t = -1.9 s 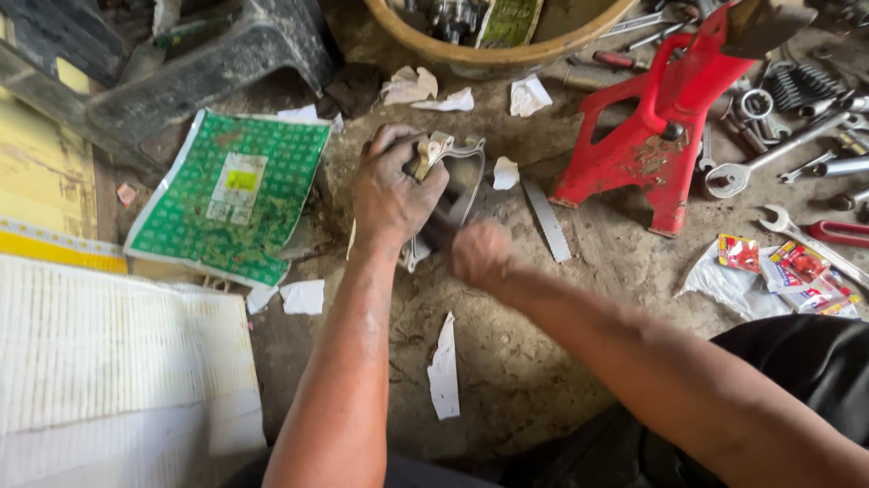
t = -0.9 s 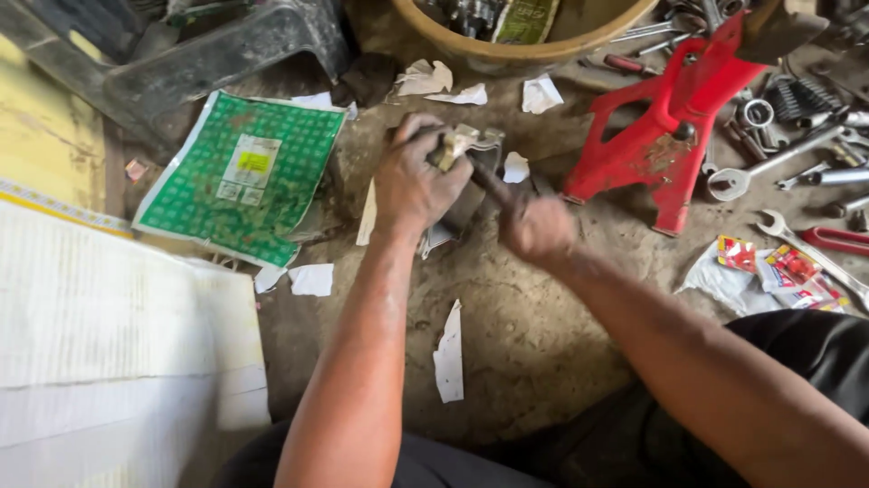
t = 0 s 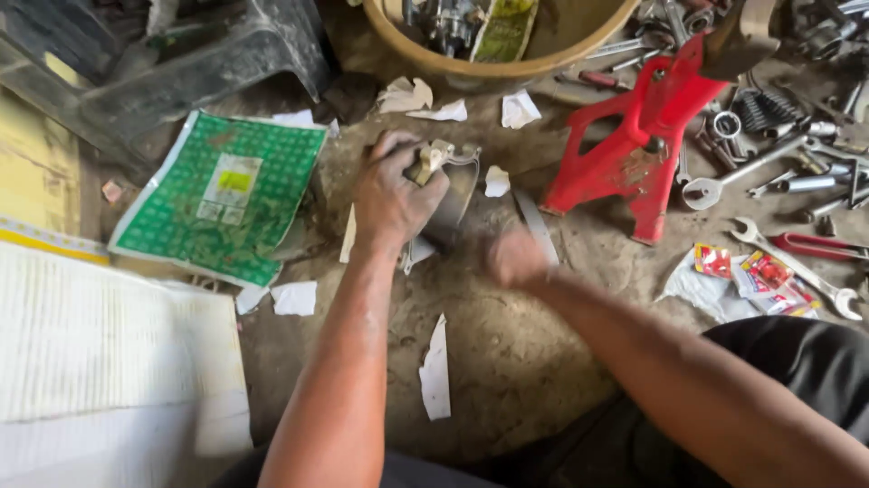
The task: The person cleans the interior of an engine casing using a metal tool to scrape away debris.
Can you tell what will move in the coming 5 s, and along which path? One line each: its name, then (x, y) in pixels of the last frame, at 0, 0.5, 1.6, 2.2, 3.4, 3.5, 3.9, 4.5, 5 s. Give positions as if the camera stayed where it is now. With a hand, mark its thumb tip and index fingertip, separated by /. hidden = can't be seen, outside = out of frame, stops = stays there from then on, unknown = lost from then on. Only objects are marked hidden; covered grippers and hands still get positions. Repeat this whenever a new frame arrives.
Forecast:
small dark abrasive scraping piece: (484, 161) (489, 150) hidden hidden hidden (425, 259) (437, 235) (450, 208) (454, 205)
left hand: (441, 172)/(436, 148) (447, 165)/(438, 142) (451, 168)/(448, 145) (453, 164)/(438, 146) (427, 217)/(416, 145) (430, 221)/(417, 146) (427, 216)/(417, 138) (431, 217)/(420, 139) (433, 218)/(426, 138)
right hand: (494, 253)/(492, 239) (490, 250)/(486, 231) (482, 249)/(476, 220) (492, 227)/(481, 192) (457, 263)/(454, 247) (430, 282)/(422, 268) (447, 278)/(447, 257) (470, 252)/(475, 252) (465, 264)/(470, 265)

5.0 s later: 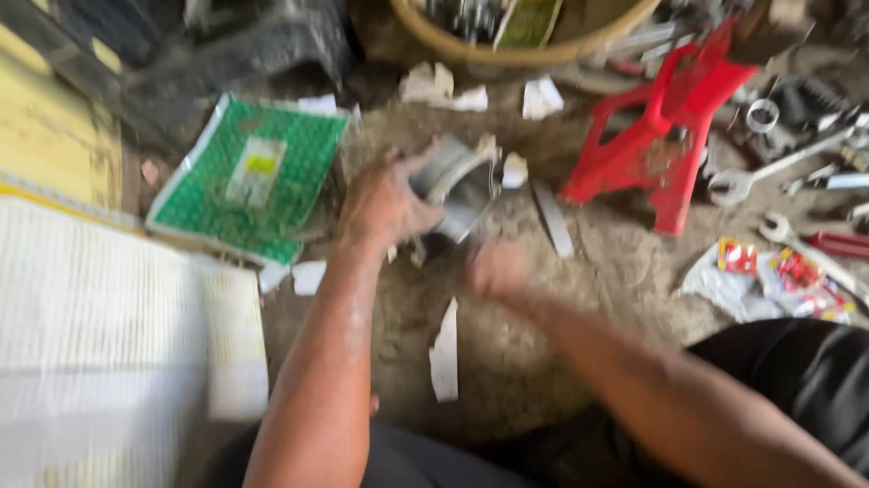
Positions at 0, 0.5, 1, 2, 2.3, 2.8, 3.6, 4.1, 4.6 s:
grey metal engine casing: (452, 191) (456, 190) (453, 198) (460, 192) (459, 189) (446, 208) (452, 195) (464, 184) (456, 195)
small dark abrasive scraping piece: (466, 205) (469, 202) (439, 252) hidden hidden (447, 241) (454, 235) (455, 229) (474, 214)
left hand: (439, 216)/(434, 138) (441, 211)/(434, 137) (441, 222)/(432, 144) (444, 219)/(436, 141) (441, 213)/(434, 140) (465, 219)/(445, 146) (449, 196)/(460, 152) (453, 191)/(471, 147) (456, 185)/(474, 152)
right hand: (474, 263)/(479, 264) (477, 258)/(486, 253) (442, 279)/(450, 267) (459, 256)/(467, 253) (485, 253)/(493, 263) (460, 265)/(468, 259) (485, 242)/(466, 219) (475, 254)/(443, 215) (523, 246)/(489, 201)

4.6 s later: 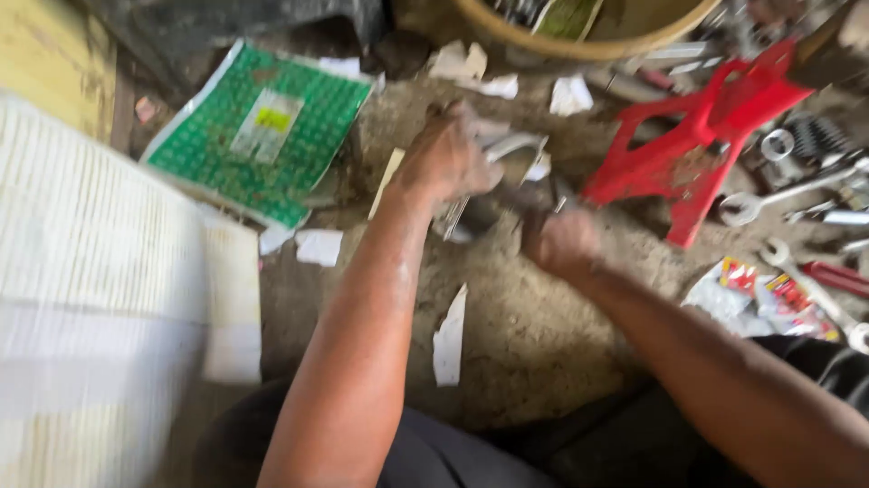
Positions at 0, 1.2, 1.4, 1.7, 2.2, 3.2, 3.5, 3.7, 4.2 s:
grey metal engine casing: (492, 174) (503, 168) (493, 190) (503, 173) (496, 161) (515, 169) (514, 160) (517, 161) (511, 166)
small dark abrasive scraping piece: (500, 197) (480, 226) (477, 230) (489, 210) (483, 212) (493, 205) (496, 203) (497, 205) (490, 210)
left hand: (495, 163)/(516, 132) (495, 160)/(511, 132) (504, 143)/(507, 105) (492, 151)/(508, 113) (487, 153)/(502, 133) (502, 151)/(526, 128) (498, 147)/(517, 120) (501, 167)/(528, 130) (507, 161)/(532, 133)
right hand: (545, 235)/(516, 185) (524, 197)/(522, 186) (500, 240)/(500, 233) (512, 212)/(516, 214) (507, 226)/(512, 229) (530, 216)/(526, 212) (521, 220)/(512, 214) (522, 215)/(508, 208) (511, 215)/(490, 209)

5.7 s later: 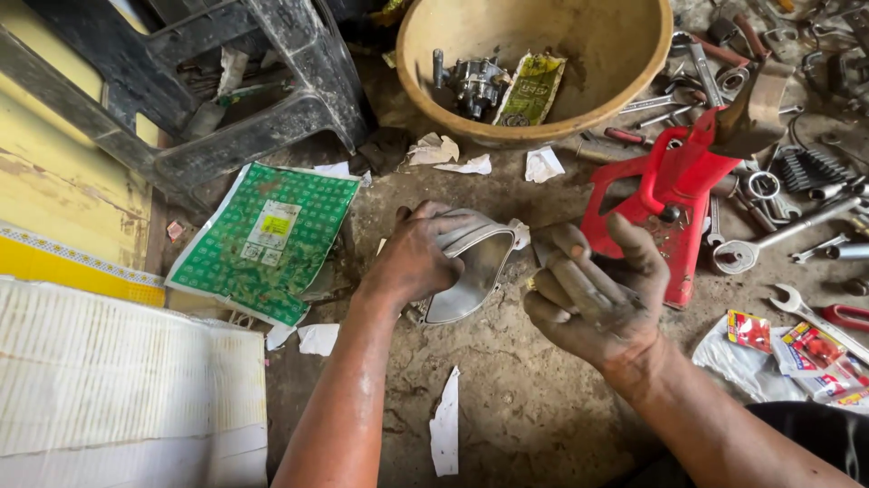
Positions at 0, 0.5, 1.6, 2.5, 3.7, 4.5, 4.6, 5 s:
grey metal engine casing: (468, 264) (471, 257) (473, 237) (472, 244) (451, 247) (466, 243) (460, 243) (455, 245)
small dark abrasive scraping piece: (551, 245) (489, 310) (461, 282) hidden (452, 280) (454, 289) (455, 290) (450, 302)
left hand: (458, 269)/(468, 244) (446, 254)/(472, 215) (453, 236)/(470, 225) (462, 239)/(482, 210) (423, 256)/(418, 182) (452, 271)/(455, 188) (448, 269)/(444, 187) (435, 271)/(438, 181)
right hand: (621, 216)/(586, 255) (495, 328)/(494, 321) (481, 252)/(478, 231) (492, 259)/(488, 245) (471, 314)/(453, 291) (476, 297)/(478, 295) (470, 317)/(459, 285) (474, 319)/(468, 292)

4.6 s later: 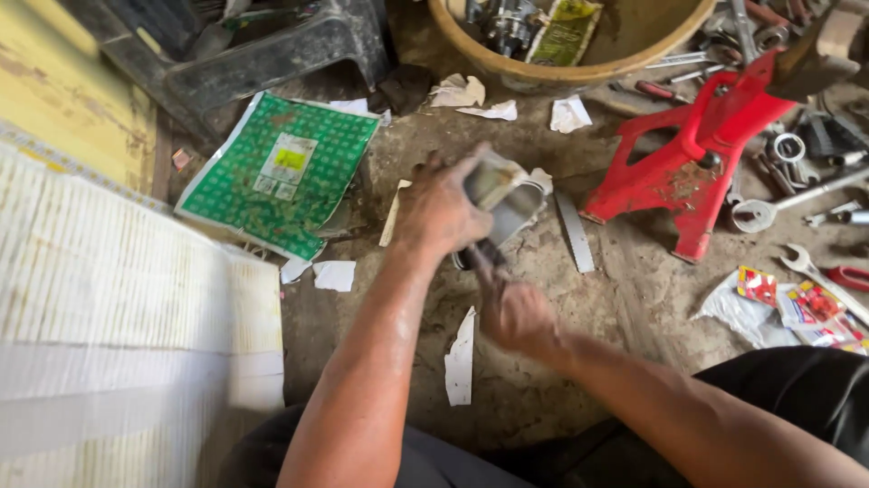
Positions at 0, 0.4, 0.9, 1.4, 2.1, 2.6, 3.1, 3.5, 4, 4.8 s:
grey metal engine casing: (498, 202) (495, 204) (514, 199) (507, 200) (509, 199) (520, 200) (513, 207) (512, 203) stops
small dark abrasive scraping piece: (481, 253) (478, 264) (478, 260) (478, 256) (485, 251) (482, 260) (479, 269) (481, 267) (480, 251) (529, 210)
left hand: (487, 228)/(481, 145) (474, 229)/(477, 137) (488, 239)/(506, 147) (496, 229)/(495, 138) (488, 228)/(495, 134) (503, 235)/(513, 145) (483, 233)/(496, 144) stops
right hand: (496, 280)/(485, 248) (500, 282)/(497, 255) (502, 266)/(497, 233) (504, 280)/(508, 278) (488, 283)/(478, 242) (479, 286)/(475, 253) (490, 296)/(483, 291) (477, 300)/(454, 256) (508, 278)/(489, 256) (537, 261)/(518, 203)

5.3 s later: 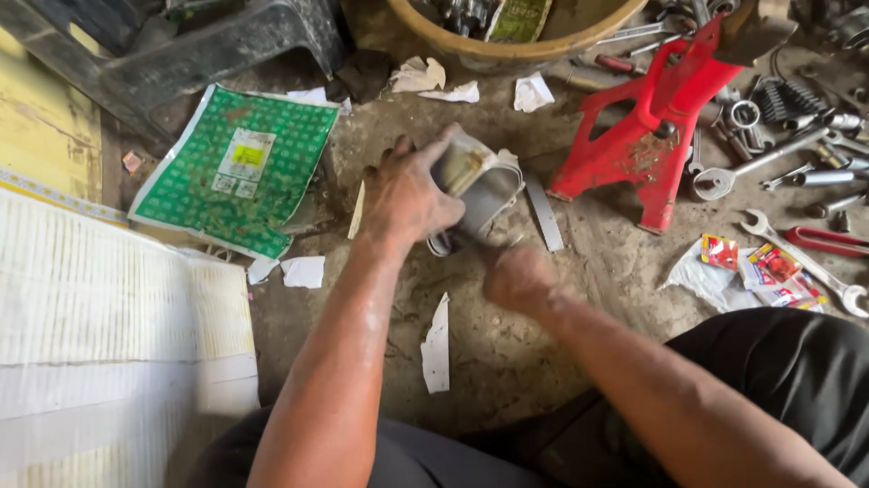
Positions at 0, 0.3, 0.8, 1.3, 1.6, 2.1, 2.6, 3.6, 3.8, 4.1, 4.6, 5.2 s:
small dark abrasive scraping piece: (462, 237) (492, 216) (500, 195) (469, 241) (468, 238) (466, 235) (486, 213) (467, 229) (463, 232) (458, 249) (466, 220) (467, 223)
left hand: (452, 216)/(450, 119) (477, 220)/(466, 129) (461, 219)/(460, 127) (461, 224)/(449, 132) (455, 217)/(450, 124) (459, 217)/(454, 118) (458, 217)/(457, 121) (459, 206)/(458, 124) (462, 212)/(451, 121) (508, 197)/(517, 135) (447, 196)/(453, 126) (449, 213)/(464, 131)
right hand: (497, 269)/(477, 233) (491, 236)/(485, 188) (493, 245)/(493, 220) (467, 269)/(446, 239) (481, 258)/(468, 240) (475, 270)/(463, 230) (486, 252)/(471, 205) (467, 285)/(456, 243) (467, 280)/(462, 244) (442, 248)/(438, 249) (459, 260)/(441, 227) (454, 248)/(457, 194)

